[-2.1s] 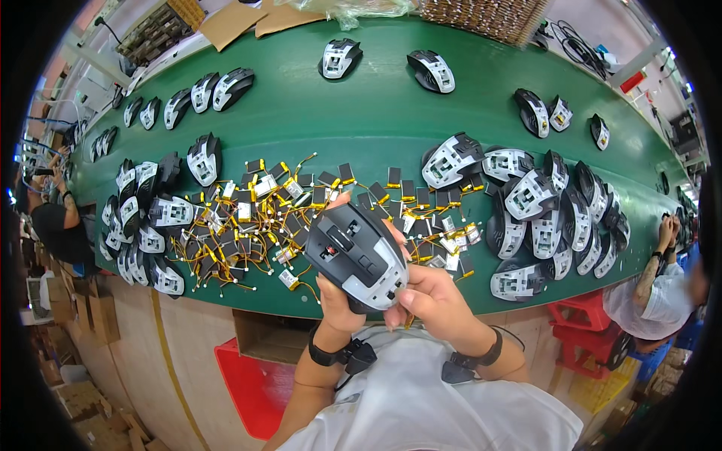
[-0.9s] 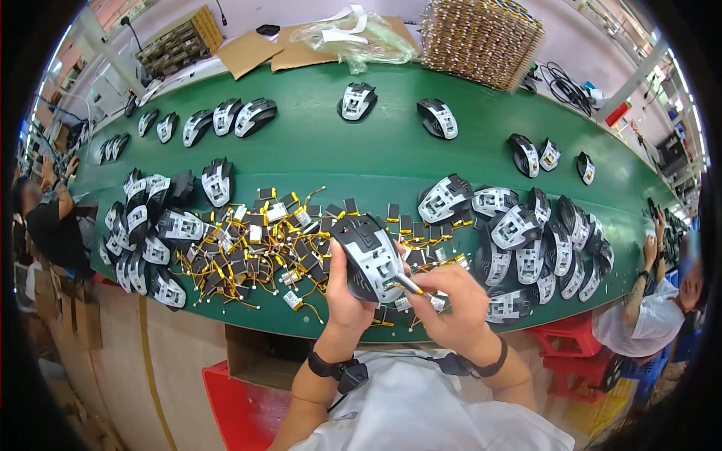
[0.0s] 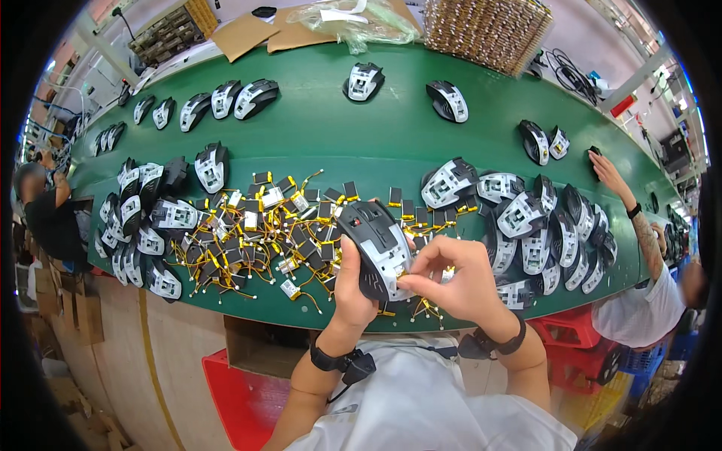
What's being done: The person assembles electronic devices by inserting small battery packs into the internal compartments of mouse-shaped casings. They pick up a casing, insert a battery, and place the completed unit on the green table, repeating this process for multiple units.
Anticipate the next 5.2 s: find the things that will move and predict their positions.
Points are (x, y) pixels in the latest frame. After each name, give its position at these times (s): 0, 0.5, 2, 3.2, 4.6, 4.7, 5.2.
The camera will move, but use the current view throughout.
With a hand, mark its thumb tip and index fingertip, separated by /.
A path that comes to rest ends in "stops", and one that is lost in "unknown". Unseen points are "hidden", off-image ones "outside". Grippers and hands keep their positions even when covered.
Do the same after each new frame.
black and silver mouse casing: (376, 250) (368, 246) (362, 246) (521, 142) stops
black and silver mouse casing: (447, 101) (447, 101) (447, 101) (459, 115) (374, 225) (377, 227) (361, 241)
small silver battery with wires: (393, 274) (387, 265) (376, 266) (528, 150) stops
small silver battery with wires: hidden hidden hidden (441, 260) (450, 237) (451, 238) hidden
left hand: (338, 239)/(380, 210) (323, 235)/(379, 218) (319, 230)/(373, 212) (471, 117)/(453, 84) (348, 234)/(378, 216) (350, 232)/(378, 213) (366, 268)/(374, 207)
right hand: (402, 283)/(418, 273) (401, 285)/(401, 273) (416, 288)/(408, 266) (445, 301)/(451, 276) (457, 243)/(459, 238) (460, 245)/(460, 240) (421, 288)/(420, 294)

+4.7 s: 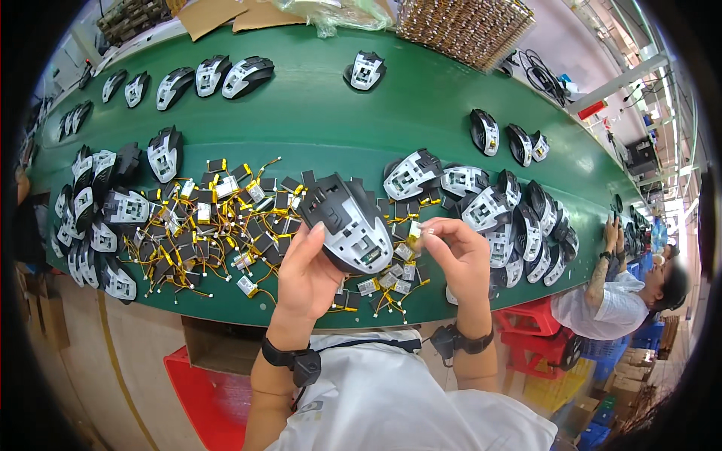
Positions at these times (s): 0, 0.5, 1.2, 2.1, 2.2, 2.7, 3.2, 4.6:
black and silver mouse casing: (346, 225) (333, 243) (346, 251) (338, 242) (339, 244) (341, 229) (336, 224) (334, 232)
small silver battery with wires: (415, 231) hidden hidden hidden hidden hidden (383, 240) (359, 257)
left hand: (310, 225)/(339, 204) (330, 267)/(337, 199) (349, 277)/(312, 205) (336, 262)/(311, 197) (339, 264)/(313, 199) (326, 233)/(333, 186) (309, 210)/(339, 189) (305, 203)/(345, 195)
right hand: (425, 239)/(425, 233) (387, 285)/(386, 291) (373, 269)/(386, 270) (368, 263)/(361, 258) (369, 267)/(362, 264) (369, 267)/(362, 268) (395, 238)/(391, 219) (388, 272)/(377, 270)

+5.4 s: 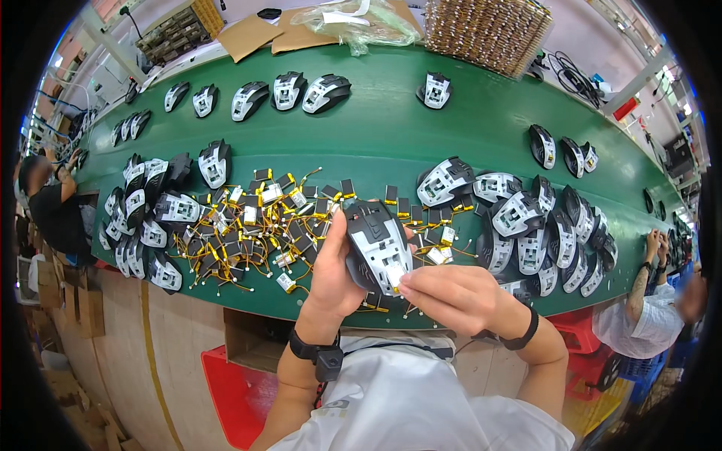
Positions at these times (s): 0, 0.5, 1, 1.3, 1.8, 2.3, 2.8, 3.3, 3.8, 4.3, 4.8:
black and silver mouse casing: (377, 247) (380, 249) (371, 244) (373, 246) (375, 244) (371, 239) (460, 122) (498, 140) stops
black and silver mouse casing: (433, 90) (433, 90) (433, 90) (433, 90) (433, 90) (433, 90) (433, 90) (443, 98) (433, 72) (300, 266) (379, 268)
small silver battery with wires: (396, 274) (394, 272) (389, 266) (390, 257) (396, 257) (388, 257) (468, 138) (500, 146) stops
left hand: (335, 210)/(384, 203) (344, 221)/(381, 203) (323, 221)/(365, 197) (324, 221)/(367, 199) (327, 218)/(370, 196) (321, 216)/(362, 192) (449, 83)/(461, 103) (484, 93)/(472, 63) (452, 65)/(433, 59) (256, 234)/(328, 213) (351, 251)/(384, 231)
right hand: (421, 297)/(411, 287) (410, 279)/(416, 267) (406, 282)/(407, 266) (402, 272)/(401, 257) (413, 290)/(403, 271) (404, 298)/(400, 277) (444, 291)/(450, 260) (461, 274)/(467, 250) (479, 260)/(482, 250) (477, 285)/(474, 267) (468, 262)/(462, 248)

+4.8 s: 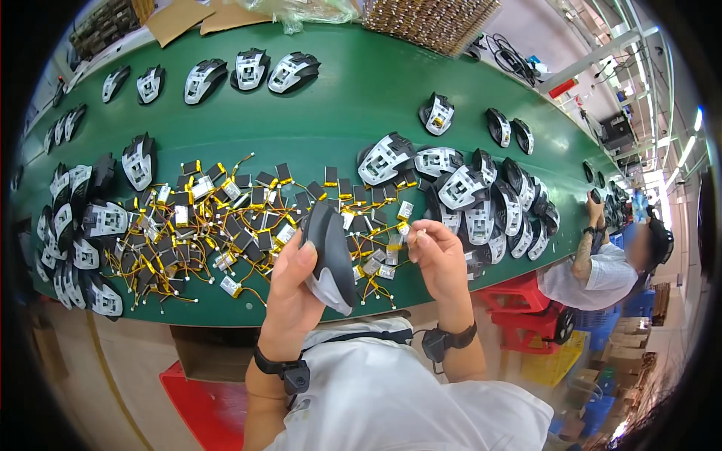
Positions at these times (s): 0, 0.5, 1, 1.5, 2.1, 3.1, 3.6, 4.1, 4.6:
black and silver mouse casing: (328, 257) (321, 230) (309, 228) (301, 239) (308, 254) (301, 255) (288, 239) (303, 231) (292, 227)
small silver battery with wires: (393, 253) (352, 276) (352, 274) (351, 274) hidden hidden (364, 280) (362, 240) (331, 239)
left hand: (302, 244)/(330, 216) (307, 224)/(286, 201) (307, 235)/(287, 206) (321, 251)/(266, 223) (344, 269)/(267, 234) (337, 272)/(263, 236) (249, 226)/(291, 194) (287, 214)/(303, 195) (281, 217)/(281, 188)
right hand: (419, 240)/(411, 226) (376, 269)/(377, 253) (366, 253)/(367, 242) (360, 253)/(364, 250) (350, 261)/(362, 259) (351, 262)/(342, 246) (355, 288)/(348, 247) (366, 248)/(362, 214) (340, 239)/(345, 232)

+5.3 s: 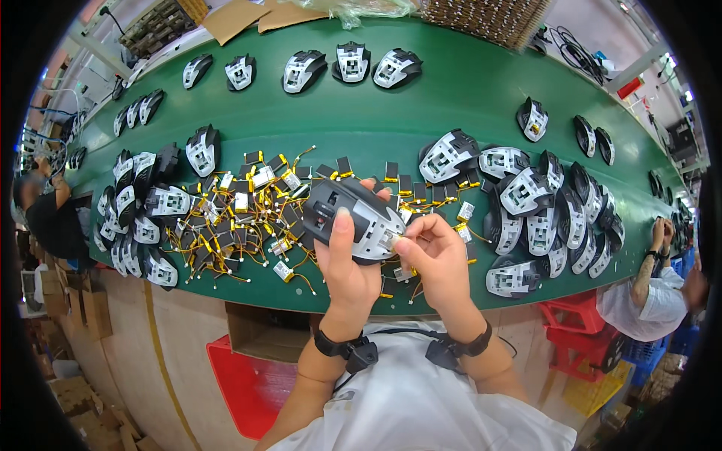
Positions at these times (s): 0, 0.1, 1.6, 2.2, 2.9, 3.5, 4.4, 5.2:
black and silver mouse casing: (354, 220) (366, 224) (354, 225) (351, 225) (359, 223) (499, 98) (521, 118) (521, 118)
black and silver mouse casing: (397, 68) (397, 68) (397, 68) (397, 68) (397, 68) (397, 68) (416, 125) (399, 227)
small silver battery with wires: (389, 238) (394, 247) (382, 237) (380, 239) (386, 245) (510, 113) (527, 127) (527, 127)
small silver battery with wires: hidden hidden hidden hidden (472, 226) (472, 226) (472, 226) (440, 271)
left hand: (341, 215)/(348, 185) (350, 212)/(369, 187) (331, 204)/(358, 187) (320, 205)/(351, 182) (336, 198)/(372, 184) (437, 89)/(413, 78) (423, 99)/(400, 87) (374, 234)/(387, 205)
right hand: (396, 242)/(409, 236) (394, 248)/(423, 247) (413, 259)/(398, 242) (408, 272)/(393, 248) (420, 266)/(418, 248) (495, 122)/(485, 115) (489, 253)/(493, 239) (454, 258)/(446, 252)

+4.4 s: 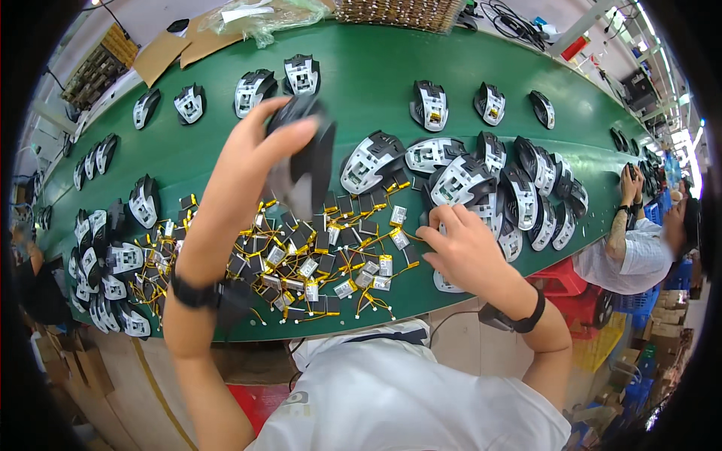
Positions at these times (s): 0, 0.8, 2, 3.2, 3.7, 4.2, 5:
black and silver mouse casing: (300, 156) (320, 253) (305, 268) (294, 272) (285, 274) (268, 265) (289, 253)
small silver battery with wires: (399, 239) (369, 288) hidden hidden hidden (346, 297) (303, 282)
left hand: (306, 124)/(300, 107) (295, 264)/(307, 231) (260, 253)/(285, 211) (252, 299)/(267, 217) (244, 303)/(256, 220) (220, 274)/(242, 215) (244, 248)/(278, 216)
right hand: (430, 253)/(431, 238) (383, 271)/(375, 266) (358, 303)/(345, 297) (350, 294)/(351, 263) (333, 299)/(328, 310) (349, 300)/(335, 275) (347, 296)/(315, 276)

